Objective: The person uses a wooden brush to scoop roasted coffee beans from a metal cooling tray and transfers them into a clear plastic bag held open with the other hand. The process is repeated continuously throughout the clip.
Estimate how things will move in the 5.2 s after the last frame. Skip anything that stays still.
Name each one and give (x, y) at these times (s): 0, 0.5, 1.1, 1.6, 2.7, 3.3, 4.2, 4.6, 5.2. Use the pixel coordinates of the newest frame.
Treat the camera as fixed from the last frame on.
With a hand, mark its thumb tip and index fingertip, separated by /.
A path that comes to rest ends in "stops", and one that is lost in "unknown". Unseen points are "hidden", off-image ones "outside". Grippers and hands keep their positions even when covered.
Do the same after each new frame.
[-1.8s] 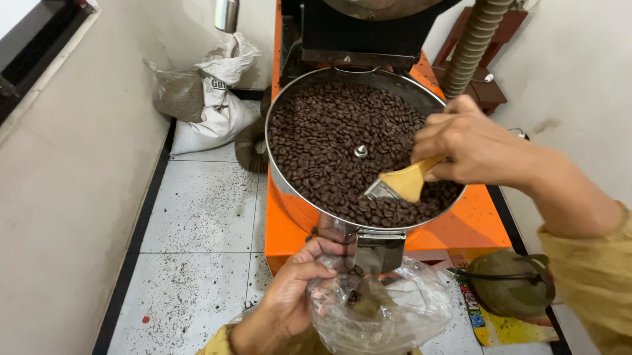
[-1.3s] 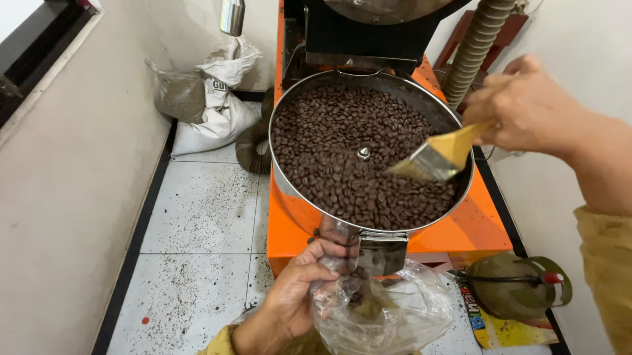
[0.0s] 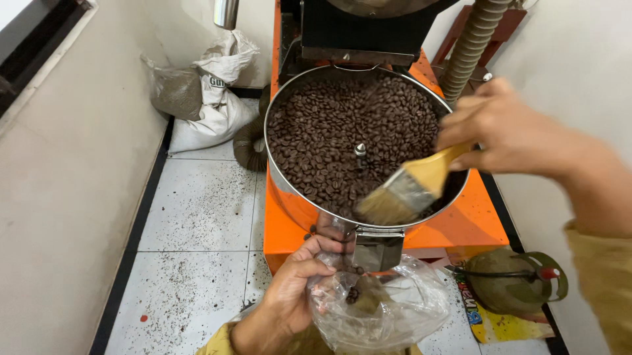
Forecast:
wooden-handled paintbrush: (423, 177) (397, 189) (415, 174) (411, 183) (411, 178) (402, 179) (418, 171) (430, 105) (416, 164)
right hand: (453, 169)/(443, 160) (420, 182)/(429, 181) (436, 171)/(426, 159) (435, 185)/(432, 175) (429, 177)/(425, 167) (421, 181)/(418, 170) (444, 165)/(436, 160) (471, 88)/(479, 89) (460, 138)/(460, 154)

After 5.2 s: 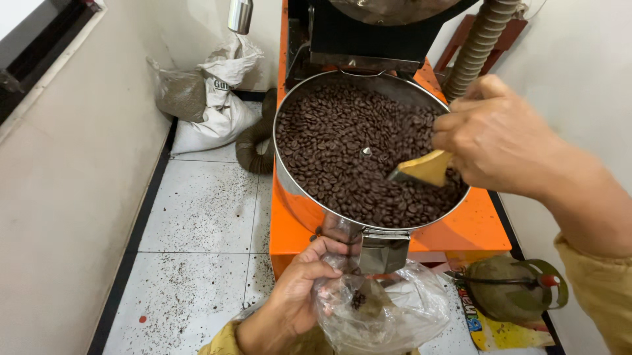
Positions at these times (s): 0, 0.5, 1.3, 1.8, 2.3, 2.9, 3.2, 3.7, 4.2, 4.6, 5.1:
wooden-handled paintbrush: (423, 169) (408, 174) (433, 153) (427, 156) (426, 162) (449, 112) (430, 160) (405, 183) (404, 183) (425, 95) (412, 163)
right hand: (466, 144)/(466, 159) (442, 160)/(445, 159) (465, 129)/(468, 143) (463, 134)/(462, 133) (452, 152)/(452, 146) (501, 81)/(507, 98) (465, 142)/(462, 148) (424, 183)/(426, 180) (427, 180)/(424, 173) (468, 65)/(466, 83) (448, 145)/(451, 151)

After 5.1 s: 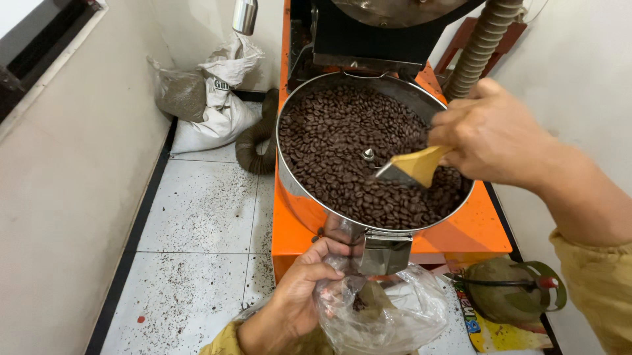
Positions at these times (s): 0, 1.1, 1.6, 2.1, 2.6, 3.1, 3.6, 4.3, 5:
wooden-handled paintbrush: (415, 166) (426, 170) (447, 130) (407, 179) (405, 183) (402, 184) (426, 179) (448, 126) (429, 170)
right hand: (451, 149)/(454, 155) (461, 153)/(471, 157) (489, 105)/(492, 120) (425, 176)/(426, 173) (427, 183)/(425, 177) (424, 188)/(422, 176) (457, 171)/(455, 166) (493, 106)/(499, 112) (468, 151)/(478, 152)

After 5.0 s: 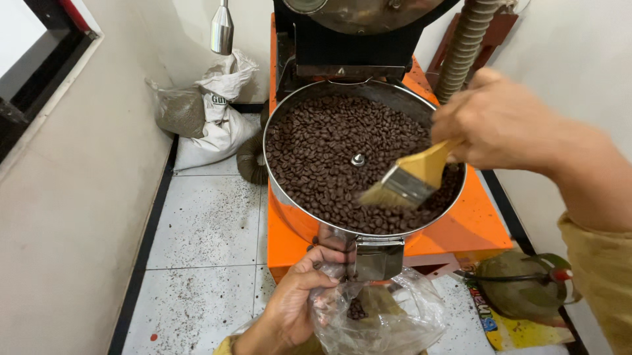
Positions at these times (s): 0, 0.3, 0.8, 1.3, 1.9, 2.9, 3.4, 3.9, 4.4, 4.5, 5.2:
wooden-handled paintbrush: (420, 171) (388, 189) (394, 188) (402, 175) (406, 180) (446, 125) (421, 162) (415, 166) (420, 162) (446, 147) (414, 182)
clear plastic bag: (378, 315) (378, 315) (376, 309) (376, 301) (375, 294) (374, 288) (374, 282) (374, 285) (374, 298) (375, 296) (374, 292)
left hand: (339, 284)/(339, 261) (337, 283)/(339, 261) (335, 283)/(336, 260) (333, 283)/(335, 259) (331, 282)/(335, 261) (331, 282)/(337, 262) (329, 277)/(336, 256) (328, 275)/(335, 254) (332, 281)/(335, 262) stops
right hand: (457, 148)/(467, 149) (409, 188)/(413, 180) (415, 188)/(421, 183) (427, 169)/(434, 167) (441, 171)/(445, 167) (474, 109)/(486, 117) (460, 142)/(469, 147) (449, 155)/(457, 152) (445, 164)/(446, 151) (494, 125)/(491, 133) (439, 167)/(446, 169)

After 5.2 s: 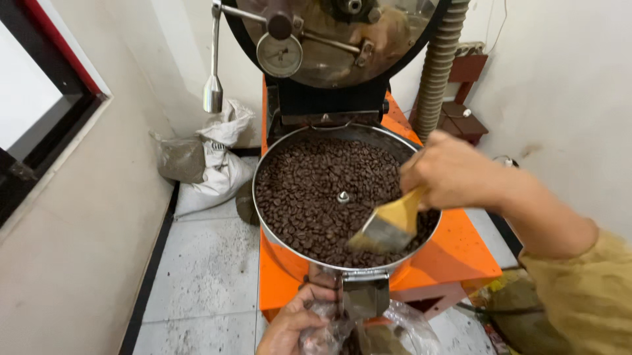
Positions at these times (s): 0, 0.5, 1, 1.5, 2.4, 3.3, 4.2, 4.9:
wooden-handled paintbrush: (397, 216) (428, 184) (421, 154) (393, 205) (375, 223) (422, 192) (396, 218) (421, 182)
clear plastic bag: (371, 331) (371, 331) (370, 332) (371, 338) (369, 350) (370, 351) (370, 354) outside
right hand: (419, 201)/(425, 202) (455, 161)/(461, 165) (451, 137)/(455, 144) (413, 188)/(417, 198) (402, 217)/(408, 210) (449, 171)/(460, 169) (419, 188)/(430, 206) (456, 146)/(455, 150)

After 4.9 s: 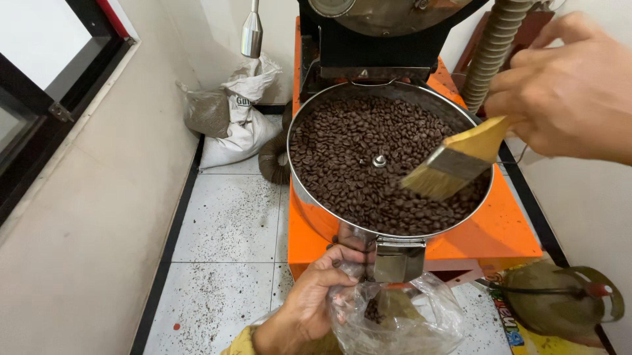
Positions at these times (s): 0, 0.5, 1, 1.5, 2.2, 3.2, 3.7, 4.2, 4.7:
wooden-handled paintbrush: (470, 149) (419, 182) (444, 173) (457, 126) (428, 174) (449, 172) (453, 168) (418, 197) (416, 195)
right hand: (520, 109)/(518, 114) (441, 179)/(438, 173) (470, 168)/(465, 154) (498, 101)/(512, 101) (467, 158)/(467, 167) (480, 157)/(492, 152) (499, 143)/(512, 149) (454, 183)/(464, 180) (447, 178)/(456, 180)

